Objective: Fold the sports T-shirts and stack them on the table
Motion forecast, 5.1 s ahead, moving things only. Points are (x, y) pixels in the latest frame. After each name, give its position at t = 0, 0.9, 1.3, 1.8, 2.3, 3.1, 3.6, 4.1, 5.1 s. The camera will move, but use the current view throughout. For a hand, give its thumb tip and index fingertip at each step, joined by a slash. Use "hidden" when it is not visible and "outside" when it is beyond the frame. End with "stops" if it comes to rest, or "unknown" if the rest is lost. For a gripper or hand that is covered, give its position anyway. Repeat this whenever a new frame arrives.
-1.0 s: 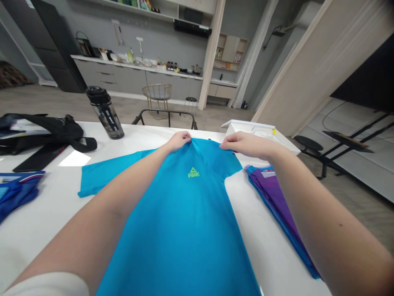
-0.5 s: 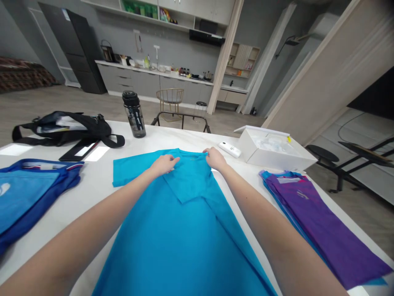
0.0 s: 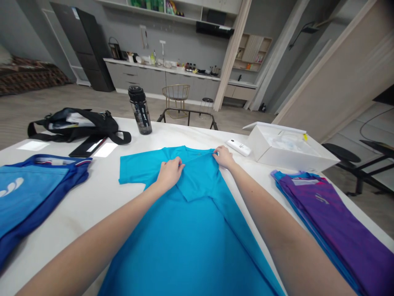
turquoise sports T-shirt: (191, 218) (186, 224) (183, 240) (184, 232) (188, 247) (180, 265) (174, 246) (175, 247) (176, 250)
left hand: (183, 165)/(182, 166) (187, 168)/(189, 164) (199, 199)/(204, 192) (228, 258)/(232, 252) outside/(246, 292) outside outside outside outside
right hand: (214, 154)/(213, 154) (211, 161)/(211, 160) (217, 198)/(215, 193) outside outside outside outside outside outside

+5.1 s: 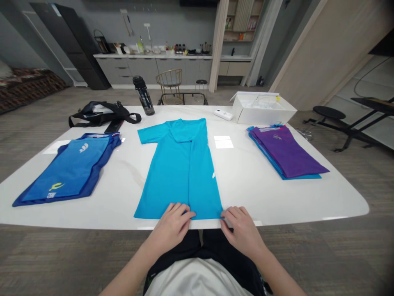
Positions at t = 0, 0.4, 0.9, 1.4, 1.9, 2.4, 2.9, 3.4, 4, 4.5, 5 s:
turquoise sports T-shirt: (180, 164) (185, 164) (185, 164) (180, 166) (178, 163) (182, 157) (188, 162) (187, 158) (189, 162) (189, 167) (189, 169)
left hand: (189, 220)/(196, 217) (188, 167)/(193, 165) (184, 156)/(186, 152) (144, 129)/(142, 126) (140, 129)/(139, 131) (186, 104)/(185, 105) (177, 124)/(181, 122) (176, 115)/(177, 116) (182, 132)/(184, 132) (181, 150)/(182, 147) (176, 159)/(176, 160)
right hand: (222, 219)/(221, 220) (212, 168)/(210, 165) (206, 155)/(207, 152) (170, 128)/(169, 128) (161, 122)/(162, 124) (185, 112)/(184, 111) (191, 131)/(198, 131) (201, 122)/(203, 128) (197, 133)/(198, 133) (197, 142)/(195, 139) (182, 148)/(181, 150)

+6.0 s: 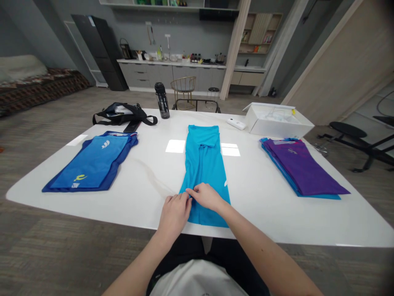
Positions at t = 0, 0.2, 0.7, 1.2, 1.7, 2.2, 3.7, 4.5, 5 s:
left hand: (189, 199)/(188, 203) (197, 206)/(198, 205) (176, 218)/(178, 212) (176, 216)/(179, 212) (176, 217)/(182, 209) (180, 225)/(188, 219) (181, 227)/(188, 220) (185, 233)/(187, 228) (180, 225)/(191, 226)
right hand: (186, 189)/(195, 200) (193, 193)/(198, 207) (193, 213)/(195, 217) (183, 215)/(193, 214) (198, 213)/(193, 208) (207, 219)/(202, 216) (212, 224)/(211, 222) (214, 228)/(214, 227) (239, 232)/(230, 231)

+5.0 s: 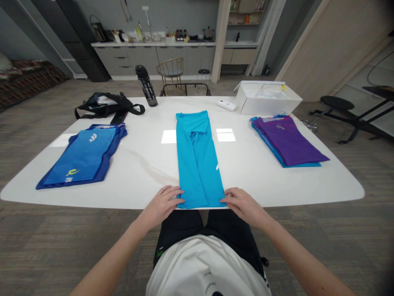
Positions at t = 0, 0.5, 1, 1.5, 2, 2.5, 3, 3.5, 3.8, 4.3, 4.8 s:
turquoise sports T-shirt: (197, 156) (196, 148) (195, 137) (194, 128) stops
left hand: (175, 203)/(185, 203) (183, 175)/(186, 174) (187, 129)/(191, 128) (181, 105)/(183, 108) (181, 114)/(180, 108) (182, 127)/(180, 125) (177, 139)/(178, 139) (181, 132)/(179, 131) (179, 129)/(178, 129) (179, 112)/(178, 113) (179, 112)/(178, 113)
right hand: (228, 203)/(221, 203) (222, 176)/(217, 176) (210, 129)/(209, 129) (206, 107)/(205, 107) (203, 114)/(202, 111) (205, 116)/(204, 115) (207, 117)/(205, 118) (205, 115)/(204, 113) (204, 114)/(204, 112) (205, 112)/(206, 114) (205, 110)/(206, 112)

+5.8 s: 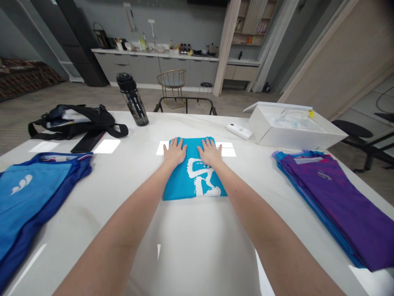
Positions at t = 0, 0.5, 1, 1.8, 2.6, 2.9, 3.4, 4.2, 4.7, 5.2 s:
turquoise sports T-shirt: (194, 168) (194, 168) (194, 168) (194, 168) (194, 168) (195, 171) (203, 235) (201, 223) (215, 229) outside
left hand: (186, 145)/(182, 139) (195, 159)/(196, 151) (192, 163)/(190, 156) (192, 184)/(192, 170) (180, 209)/(183, 194) (172, 207)/(179, 203) outside (178, 186)/(175, 183) (195, 183)/(194, 174) outside
right hand: (198, 146)/(202, 140) (197, 158)/(195, 149) (205, 161)/(208, 152) (202, 183)/(203, 168) (223, 211)/(220, 194) (229, 206)/(221, 202) outside (215, 186)/(223, 185) (253, 193)/(249, 184) outside

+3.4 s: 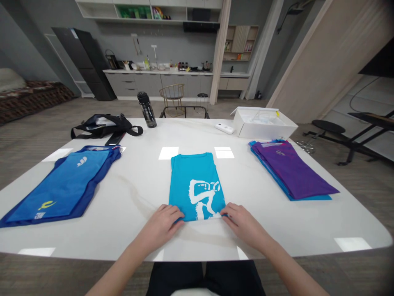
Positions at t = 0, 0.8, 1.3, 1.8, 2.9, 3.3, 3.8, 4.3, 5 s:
turquoise sports T-shirt: (196, 186) (197, 189) (203, 181) (287, 193) (292, 167) stops
left hand: (181, 220)/(184, 219) (180, 163)/(178, 162) (190, 152)/(189, 148) (276, 158)/(277, 153) (262, 147)/(260, 143) (282, 158)/(284, 153) (294, 176)/(294, 166) (295, 206)/(295, 198) (169, 189)/(175, 187)
right hand: (224, 215)/(219, 216) (206, 163)/(211, 163) (224, 156)/(223, 153) (327, 174)/(320, 167) (291, 142)/(291, 140) (284, 151)/(280, 147) (302, 169)/(297, 162) (314, 191)/(316, 184) (177, 179)/(175, 178)

